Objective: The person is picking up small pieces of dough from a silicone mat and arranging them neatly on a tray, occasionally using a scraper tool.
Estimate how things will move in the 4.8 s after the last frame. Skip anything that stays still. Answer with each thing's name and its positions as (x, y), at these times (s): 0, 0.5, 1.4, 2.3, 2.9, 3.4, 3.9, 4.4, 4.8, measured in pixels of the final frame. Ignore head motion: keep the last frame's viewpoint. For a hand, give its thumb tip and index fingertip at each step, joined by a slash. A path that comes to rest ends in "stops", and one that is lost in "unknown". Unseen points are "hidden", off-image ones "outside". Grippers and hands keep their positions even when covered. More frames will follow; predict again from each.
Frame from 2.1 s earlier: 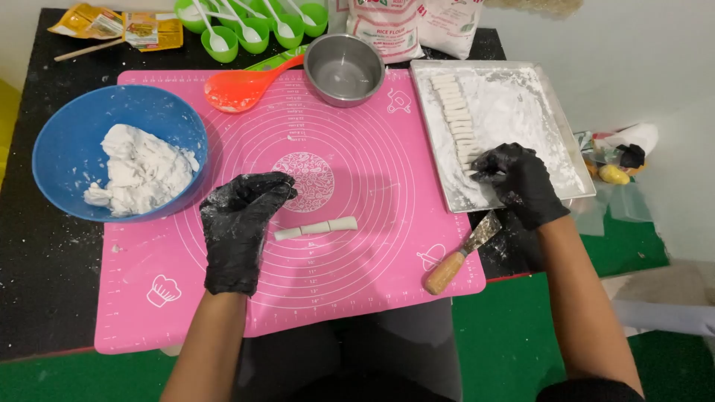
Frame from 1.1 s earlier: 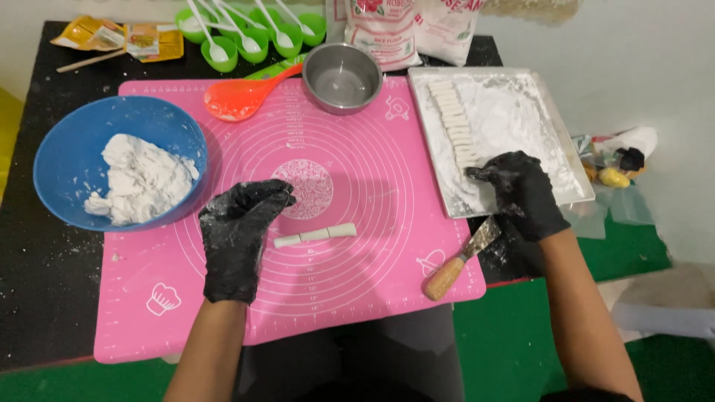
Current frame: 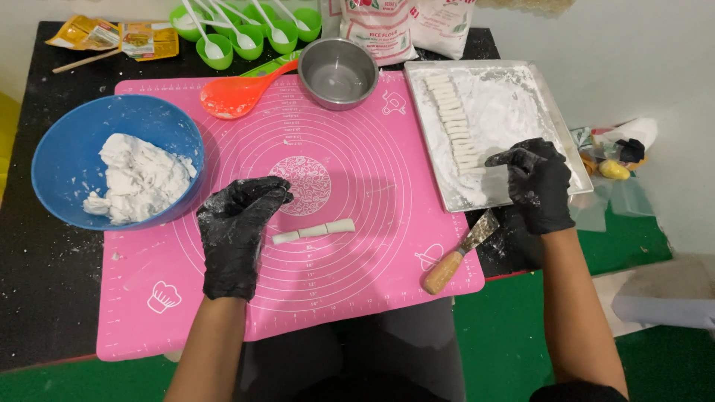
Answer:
metal scraper with wooden handle: (459, 254) (459, 254) (459, 254) (459, 254) (459, 254) (459, 254) (459, 254) (459, 254) (508, 308)
small white dough stick: (341, 226) (341, 226) (341, 226) (335, 226) (339, 249) (407, 227) hidden hidden hidden
left hand: (289, 192)/(280, 184) (287, 192)/(278, 185) (278, 196)/(280, 185) (158, 158)/(161, 165) (146, 175)/(140, 151) (274, 210)/(264, 213) (374, 257)/(369, 224) (361, 253)/(378, 233) (364, 250)/(356, 260)
right hand: (506, 165)/(501, 159) (501, 169)/(494, 165) (534, 156)/(544, 142) (350, 224)/(349, 213) (350, 252)/(340, 244) (403, 227)/(404, 217) (397, 242)/(376, 216) (429, 294)/(426, 254) (521, 337)/(503, 305)

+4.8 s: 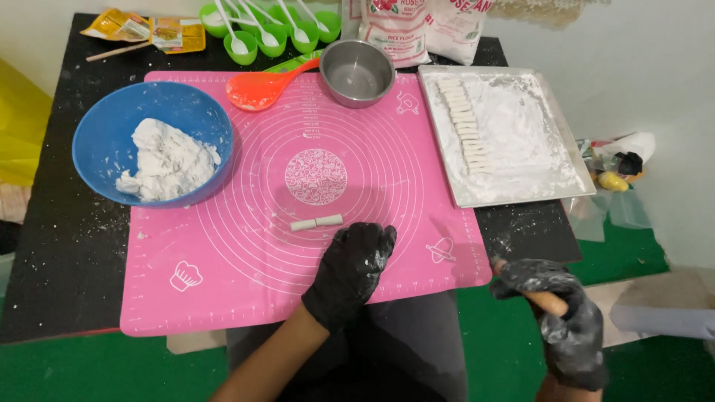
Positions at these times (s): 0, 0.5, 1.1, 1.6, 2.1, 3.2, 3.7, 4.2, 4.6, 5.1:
metal scraper with wooden handle: (527, 289) (454, 283) (443, 255) (431, 232) (454, 218) (429, 201) (425, 198) (425, 239) (433, 259) (407, 219)
small white dough stick: hidden hidden hidden hidden (371, 231) (371, 234) (369, 234) (362, 225) (341, 219) (353, 224)
left hand: (388, 234)/(379, 243) (379, 231)/(365, 241) (378, 233)/(368, 234) (394, 245)/(366, 223) (393, 244)/(366, 224) (377, 239)/(364, 226) (371, 237)/(357, 230) (365, 232)/(362, 219) (336, 228)/(345, 219) (351, 230)/(353, 222)
right hand: (542, 313)/(523, 285) (487, 298)/(474, 290) (457, 274)/(456, 255) (435, 248)/(443, 236) (463, 235)/(466, 221) (442, 215)/(444, 202) (437, 212)/(439, 198) (431, 254)/(435, 244) (453, 273)/(448, 261) (419, 234)/(417, 220)

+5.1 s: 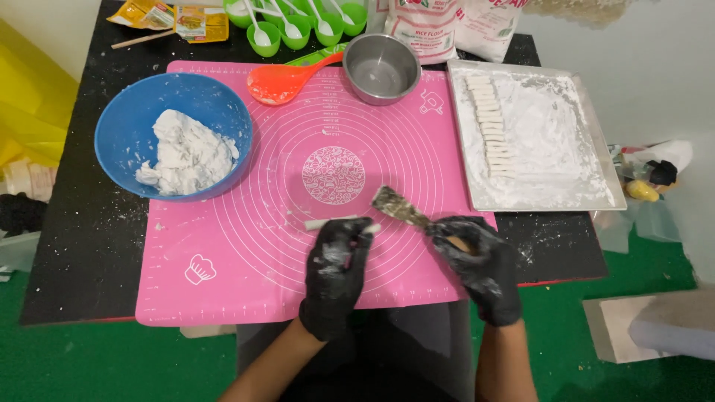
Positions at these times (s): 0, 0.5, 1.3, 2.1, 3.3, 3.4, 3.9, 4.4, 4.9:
metal scraper with wooden handle: (425, 223) (473, 264) (478, 261) (495, 235) (485, 226) (486, 220) (522, 227) (532, 224) (532, 224)
small white dough stick: (371, 229) (402, 221) hidden hidden (409, 224) (412, 223) (431, 230) stops
left hand: (367, 233)/(370, 226) (420, 224)/(423, 214) (415, 214)/(424, 213) (415, 215)/(400, 227) (400, 221)/(396, 221) (398, 219)/(395, 225) (429, 222)/(418, 230) (377, 200)/(376, 172) (372, 198)/(367, 173)
right hand: (437, 241)/(436, 226) (487, 285)/(489, 270) (510, 287)/(507, 268) (525, 260)/(529, 254) (489, 231)/(497, 217) (491, 232)/(500, 214) (535, 237)/(533, 211) (390, 236)/(411, 185) (397, 268)/(418, 215)

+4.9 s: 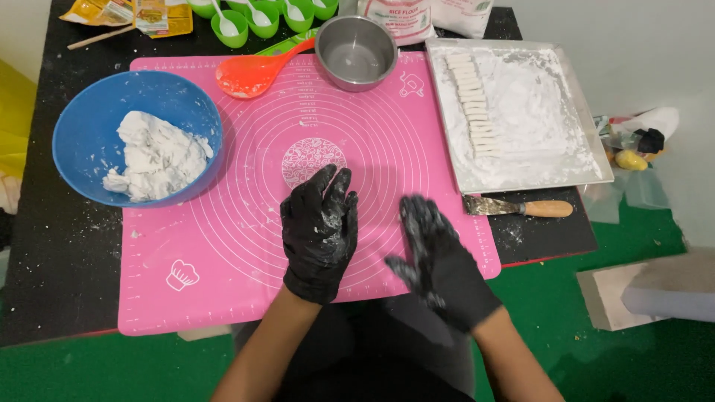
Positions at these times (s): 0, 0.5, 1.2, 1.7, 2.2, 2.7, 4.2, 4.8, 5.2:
small white dough stick: (418, 226) (418, 229) (424, 232) (429, 235) (430, 241) (432, 245) (407, 196) (428, 228) (408, 204)
right hand: (386, 262)/(404, 206) (421, 270)/(417, 220) (378, 233)/(394, 174) (425, 319)/(427, 257) (377, 256)/(396, 187) (404, 316)/(412, 243) (395, 189)/(405, 130) (420, 328)/(423, 260) (395, 255)/(406, 194)

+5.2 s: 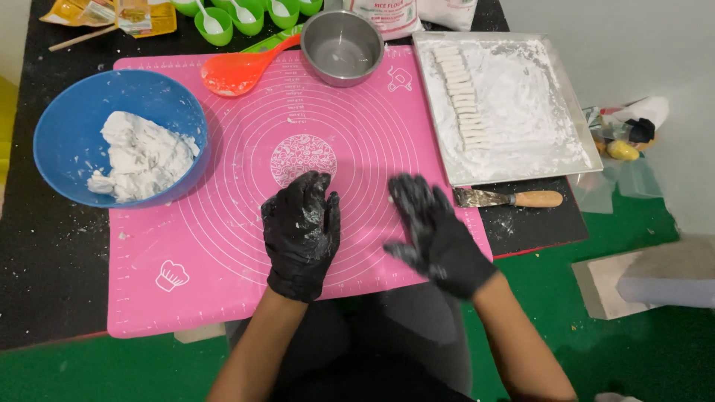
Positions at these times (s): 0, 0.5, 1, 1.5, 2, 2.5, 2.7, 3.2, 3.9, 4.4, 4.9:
metal scraper with wooden handle: (508, 199) (509, 198) (510, 207) (529, 202) (448, 161) (449, 158) (448, 158) (441, 158) (443, 166) (429, 166) (422, 167)
small white dough stick: (397, 198) (404, 186) stops
right hand: (385, 249)/(394, 187) (528, 203)/(526, 189) (530, 224)/(531, 202) (547, 173)/(558, 163) (478, 116)/(488, 128) (469, 107)/(480, 121) (466, 103)/(475, 118) (458, 104)/(467, 121) (457, 118)/(464, 139) (441, 116)/(448, 138) (431, 116)/(436, 139)

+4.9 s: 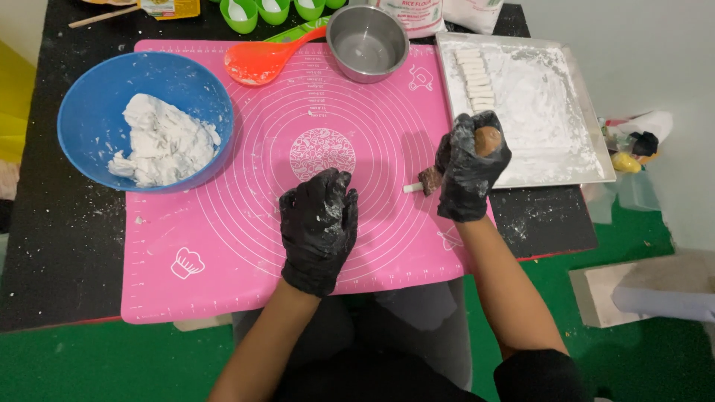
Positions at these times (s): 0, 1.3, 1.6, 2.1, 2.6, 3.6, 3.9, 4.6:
metal scraper with wooden handle: (451, 166) (511, 228) stops
small white dough stick: (416, 186) (423, 187) (424, 185) (419, 187) (416, 200) (432, 193) (438, 191) (437, 189)
left hand: (353, 191)/(345, 177) (356, 192)/(350, 178) (384, 206)/(394, 193) (367, 202)/(368, 203) (327, 183)/(324, 186) (331, 192)/(325, 188) stops
right hand: (463, 117)/(467, 140) (443, 188)/(448, 182) (448, 212)/(453, 197) (432, 188)/(427, 151) (414, 205)/(415, 190) (440, 238)/(435, 197) (456, 190)/(452, 156) (463, 239)/(451, 195)

